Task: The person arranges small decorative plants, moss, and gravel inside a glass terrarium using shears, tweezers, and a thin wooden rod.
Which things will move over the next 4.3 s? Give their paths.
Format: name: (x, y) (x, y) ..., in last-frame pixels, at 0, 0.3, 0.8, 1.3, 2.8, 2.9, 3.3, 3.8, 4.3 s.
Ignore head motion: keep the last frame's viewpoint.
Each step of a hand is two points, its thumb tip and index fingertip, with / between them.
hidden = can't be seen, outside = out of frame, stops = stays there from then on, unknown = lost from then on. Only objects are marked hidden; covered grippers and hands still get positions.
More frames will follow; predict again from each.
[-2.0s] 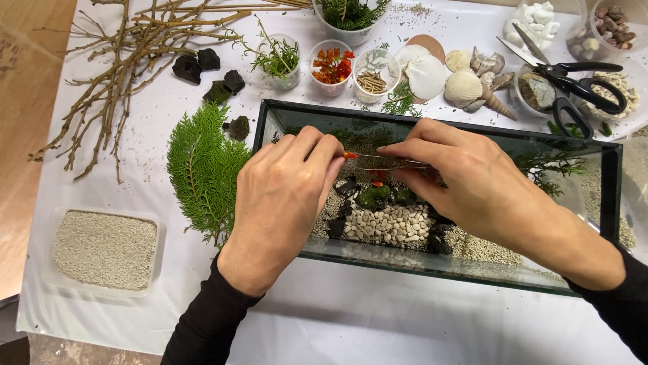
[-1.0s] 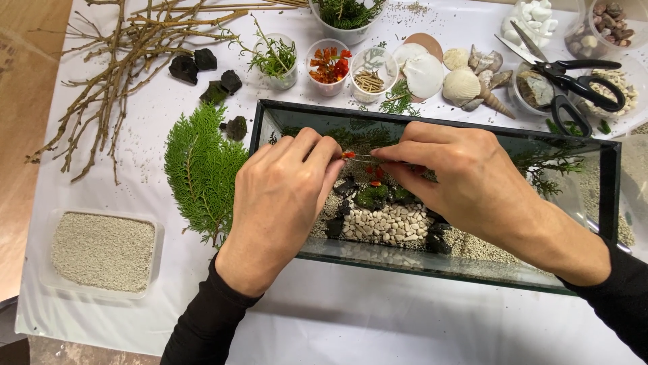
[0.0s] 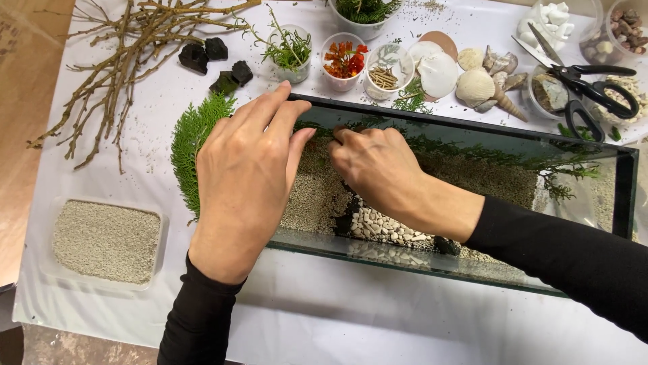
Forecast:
metal tweezers: hidden hidden hidden hidden hidden hidden hidden (496, 187) (537, 211)
left hand: (308, 131)/(304, 107) (311, 134)/(305, 109) (312, 135)/(302, 108) (313, 133)/(303, 109) (313, 133)/(304, 108) (311, 133)/(304, 109) (309, 132)/(303, 110) (311, 132)/(304, 111) (323, 144)/(307, 119)
right hand: (341, 155)/(345, 155) (335, 161)/(335, 156) (336, 159)/(331, 147) (329, 158)/(325, 149) (332, 158)/(332, 151) (343, 159)/(337, 154) (375, 168)/(365, 171) (492, 206)/(479, 179) (527, 220)/(522, 192)

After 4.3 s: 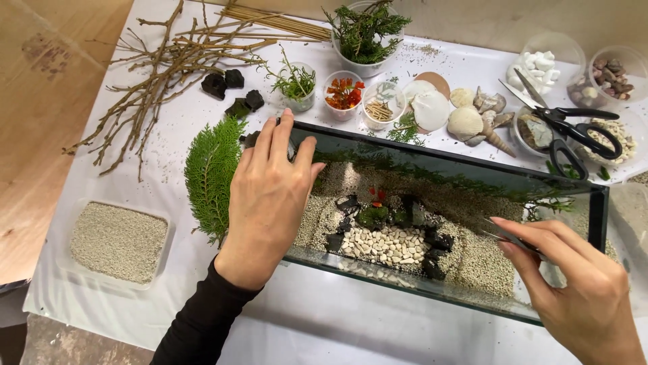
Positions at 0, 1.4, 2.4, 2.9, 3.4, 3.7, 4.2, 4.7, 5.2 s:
metal tweezers: (511, 238) (492, 240) (495, 242) (493, 239) (518, 226) (553, 208) (435, 189) (488, 208) (515, 217)
long thin wooden skewer: hidden hidden hidden (307, 7) (325, 65) (340, 111) (349, 144) (379, 183) (392, 194)
left hand: (319, 165)/(305, 142) (245, 128)/(238, 107) (281, 43)/(284, 44) (294, 7)/(294, 4) (278, 11)/outside (322, 107)/(329, 91) (405, 191)/(401, 201) (368, 165)/(345, 185) (352, 182)/(353, 168)
right hand: (503, 247)/(497, 220) (490, 254)/(480, 223) (492, 251)/(483, 223) (494, 253)/(481, 224) (513, 239)/(508, 213) (532, 214)/(537, 186) (432, 212)/(425, 193) (462, 223)/(452, 214) (484, 228)/(480, 221)

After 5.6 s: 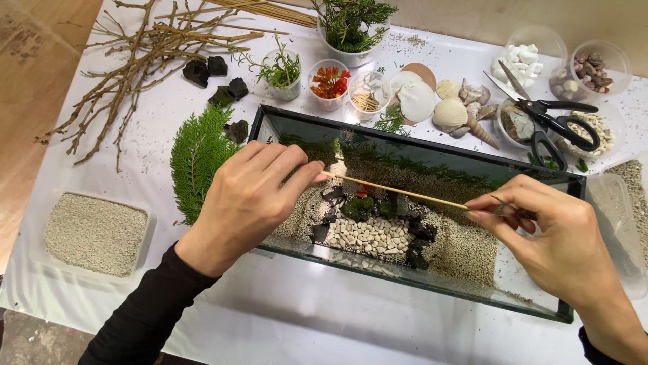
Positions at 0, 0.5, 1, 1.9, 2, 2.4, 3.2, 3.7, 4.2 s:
metal tweezers: (503, 206) (520, 198) (552, 194) (569, 96) (543, 98) (523, 100) (486, 106) stops
long thin wooden skewer: (377, 186) (382, 180) (396, 164) (357, 191) (341, 187) (317, 186) (315, 182) (318, 185) (318, 187)
black-handled cutting pliers: (549, 114) (549, 114) (549, 114) (549, 114) (549, 114) (549, 114) (551, 112) outside (456, 197)
left hand: (325, 167)/(314, 166) (311, 156)/(297, 157) (337, 164)/(306, 122) (381, 261)/(391, 189) (373, 214)/(386, 184) (346, 182)/(369, 171) (343, 181)/(360, 171) (339, 181)/(372, 153) (333, 183)/(372, 155)
right hand: (471, 218)/(468, 211) (483, 223)/(484, 193) (493, 207)/(499, 189) (543, 109)/(531, 85) (522, 106)/(514, 91) (474, 116)/(479, 93) (558, 132)/(558, 91) outside/(644, 84) (455, 204)/(423, 191)

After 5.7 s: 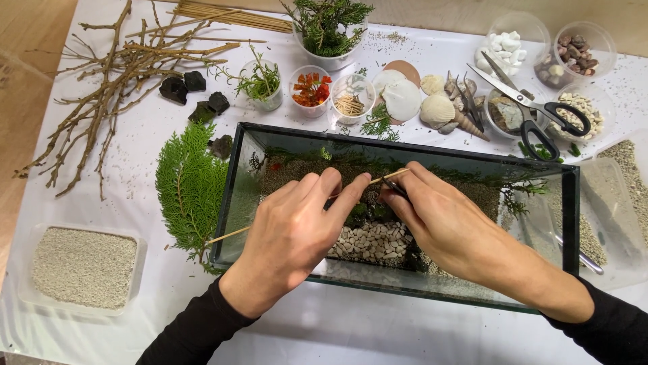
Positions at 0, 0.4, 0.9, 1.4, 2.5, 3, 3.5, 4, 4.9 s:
long thin wooden skewer: (308, 206) (307, 203) (308, 202) (306, 202) (305, 208) (300, 210) (305, 215) (302, 215) (293, 219)
black-handled cutting pliers: (398, 189) (401, 190) (401, 190) (398, 190) (397, 199) (393, 194) (400, 201) (396, 201) (387, 202)
left hand: (326, 206)/(361, 172) (326, 204)/(361, 174) (324, 202)/(363, 173) (331, 200)/(362, 173) (343, 193)/(357, 181) (334, 193)/(361, 173) (368, 193)/(368, 165) (369, 194)/(348, 195) (347, 192)/(342, 206)
right hand: (389, 197)/(396, 205) (390, 197)/(398, 205) (389, 195)/(398, 204) (387, 198)/(393, 202) (382, 202)/(396, 210) (377, 198)/(387, 203) (380, 199)/(384, 209) (377, 198)/(394, 218) (365, 200)/(394, 224)

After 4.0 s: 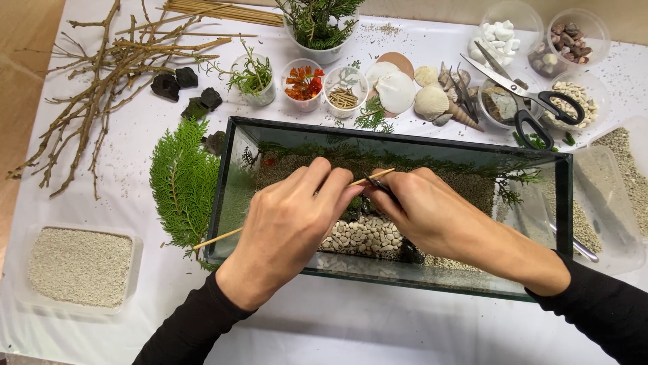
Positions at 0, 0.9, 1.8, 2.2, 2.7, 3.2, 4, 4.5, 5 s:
long thin wooden skewer: (294, 208) (286, 212) (287, 213) (287, 213) (287, 213) (285, 209) (286, 209) (275, 214) (274, 214)
left hand: (361, 186)/(340, 187) (338, 184)/(335, 199) (335, 190)/(336, 202) (333, 192)/(337, 201) (331, 195)/(337, 202) (321, 193)/(334, 199) (330, 190)/(342, 180) (326, 197)/(346, 184) (327, 192)/(342, 181)
right hand: (370, 191)/(387, 209) (358, 192)/(388, 215) (359, 194)/(393, 216) (360, 194)/(392, 217) (361, 194)/(393, 217) (354, 200)/(383, 217) (358, 189)/(387, 217) (362, 193)/(396, 213) (359, 187)/(393, 215)

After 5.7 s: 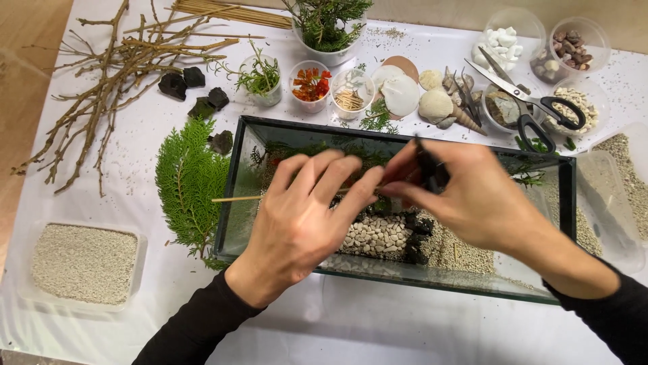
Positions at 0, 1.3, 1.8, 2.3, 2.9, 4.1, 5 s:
long thin wooden skewer: (299, 194) (264, 39) stops
black-handled cutting pliers: (430, 167) hidden (453, 205) (449, 262) (454, 259) (449, 266) (507, 222)
left hand: (372, 190)/(375, 169) (380, 196)/(362, 193) (382, 196)/(363, 186) (381, 197)/(364, 186) (381, 196)/(363, 187) (382, 197)/(362, 187) (380, 197)/(355, 191)

